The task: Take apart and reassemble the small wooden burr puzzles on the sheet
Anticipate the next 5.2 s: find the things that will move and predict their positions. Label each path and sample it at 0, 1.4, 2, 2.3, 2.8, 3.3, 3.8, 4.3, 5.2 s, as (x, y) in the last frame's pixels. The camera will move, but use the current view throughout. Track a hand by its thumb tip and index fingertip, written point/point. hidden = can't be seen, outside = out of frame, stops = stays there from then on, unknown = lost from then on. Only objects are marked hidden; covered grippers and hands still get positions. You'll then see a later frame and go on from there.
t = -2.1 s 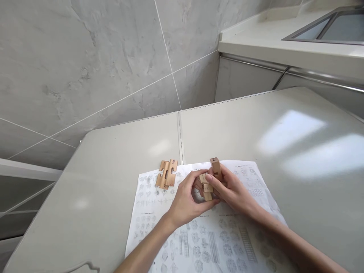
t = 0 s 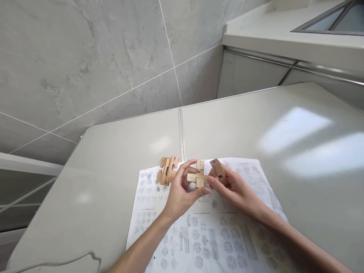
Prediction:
pale square-bar wooden burr puzzle: (201, 177) (197, 173) (203, 177) (200, 177) (197, 178) (198, 176) (203, 180) (204, 182) (212, 168)
left hand: (212, 189)/(197, 161) (192, 168)/(202, 165) (194, 169)/(202, 170) (191, 167)/(198, 168) (190, 169)/(194, 168) (213, 190)/(199, 166) (218, 198)/(206, 167) (218, 202)/(206, 168) (212, 189)/(195, 158)
right hand: (207, 176)/(220, 185) (223, 163)/(219, 176) (213, 174)/(209, 170) (211, 177)/(207, 170) (207, 184)/(201, 178) (211, 178)/(204, 174) (211, 182)/(202, 177) (210, 178)/(210, 181) (220, 165)/(222, 177)

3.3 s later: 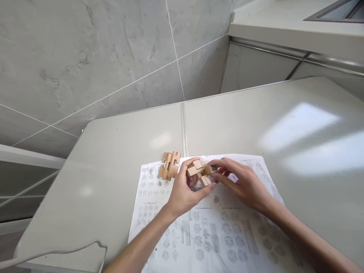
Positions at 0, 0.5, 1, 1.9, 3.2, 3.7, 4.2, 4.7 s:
pale square-bar wooden burr puzzle: (200, 171) (205, 176) (206, 177) (214, 163) (251, 155) stops
brown flat-slat wooden burr puzzle: (169, 165) (169, 165) (169, 165) (169, 165) (169, 165) (171, 168) (170, 165) (207, 182)
left hand: (216, 185)/(202, 161) (220, 193)/(209, 163) (221, 198)/(209, 163) (215, 184)/(197, 153) (207, 181)/(210, 175) (181, 190)/(179, 152) (181, 180)/(178, 151) (221, 207)/(224, 163)
right hand: (213, 173)/(206, 169) (213, 177)/(205, 172) (213, 173)/(213, 176) (223, 161)/(225, 172) (250, 170)/(251, 176) (208, 184)/(212, 193) stops

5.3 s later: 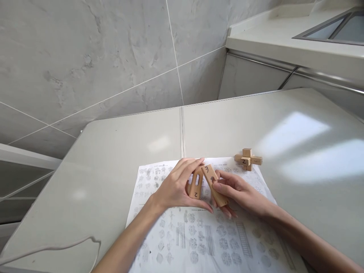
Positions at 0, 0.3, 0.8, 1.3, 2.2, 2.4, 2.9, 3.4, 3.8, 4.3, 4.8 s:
brown flat-slat wooden burr puzzle: (205, 184) (200, 181) (201, 189) (206, 182) (196, 175) (199, 178) (199, 176) (199, 176) (202, 180) (199, 174) (204, 183)
left hand: (213, 210)/(208, 160) (213, 214)/(205, 159) (219, 229)/(209, 163) (216, 215)/(211, 163) (195, 198)/(190, 154) (197, 206)/(195, 156) (198, 203)/(197, 157) (197, 201)/(200, 157) (209, 212)/(208, 163) (199, 198)/(201, 157) (215, 220)/(213, 167)
right hand: (212, 182)/(212, 193) (210, 183)/(210, 193) (205, 194)/(208, 203) (212, 181)/(212, 191) (214, 179)/(215, 189) (212, 182)/(213, 194) (213, 182)/(212, 192) (213, 181)/(212, 191) (213, 182)/(212, 192) (213, 184)/(216, 198) (211, 191)/(211, 203)

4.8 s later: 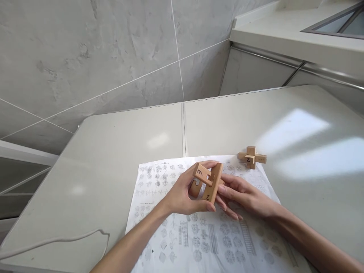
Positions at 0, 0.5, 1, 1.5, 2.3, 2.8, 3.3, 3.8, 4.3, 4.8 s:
brown flat-slat wooden burr puzzle: (209, 181) (212, 179) (221, 158) (222, 158) (194, 195) (199, 208) (199, 209) (200, 207) stops
left hand: (220, 219)/(218, 165) (213, 207)/(209, 159) (207, 187)/(190, 184) (191, 162)/(187, 167) (191, 170)/(188, 184) (203, 186)/(200, 194) (205, 187)/(207, 191) (205, 188)/(208, 191) (204, 188)/(206, 191) (204, 190)/(205, 189)
right hand: (216, 189)/(216, 201) (218, 183)/(219, 196) (224, 167)/(222, 175) (225, 166)/(223, 174) (208, 200)/(211, 209) (206, 205)/(208, 214) (208, 204)/(209, 214) (208, 203)/(210, 214) (207, 204)/(213, 214) (208, 204)/(209, 210)

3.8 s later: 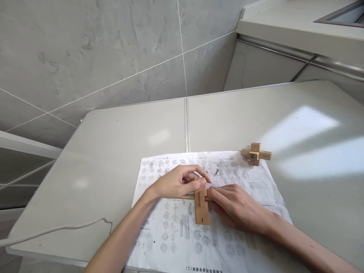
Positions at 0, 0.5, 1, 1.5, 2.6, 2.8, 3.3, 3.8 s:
brown flat-slat wooden burr puzzle: (201, 201) (201, 200) (201, 199) (207, 179) (210, 166) (218, 156) (230, 148) (231, 147)
left hand: (207, 183)/(209, 185) (206, 183)/(208, 185) (206, 185)/(206, 184) (209, 207)/(210, 157) (204, 173)/(200, 149) (202, 167)/(198, 149) (201, 167)/(198, 151) (201, 167)/(199, 153)
right hand: (210, 198)/(212, 208) (209, 198)/(215, 208) (210, 198)/(211, 204) (217, 184)/(217, 191) (221, 167)/(217, 181) (225, 164)/(222, 176) (231, 156)/(224, 161) (231, 155)/(227, 159)

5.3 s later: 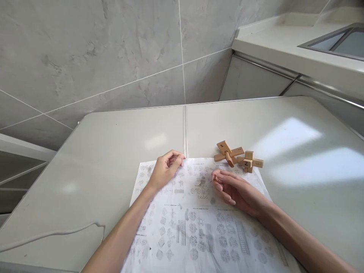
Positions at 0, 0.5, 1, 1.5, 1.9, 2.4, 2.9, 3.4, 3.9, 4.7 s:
right hand: (216, 175)/(216, 182) (214, 174)/(214, 181) (214, 173)/(214, 181) (215, 173)/(215, 181) (214, 174)/(214, 181) (214, 174)/(215, 181) (214, 174)/(215, 181) (215, 174)/(215, 181) (216, 173)/(220, 182) (245, 154)/(251, 177)

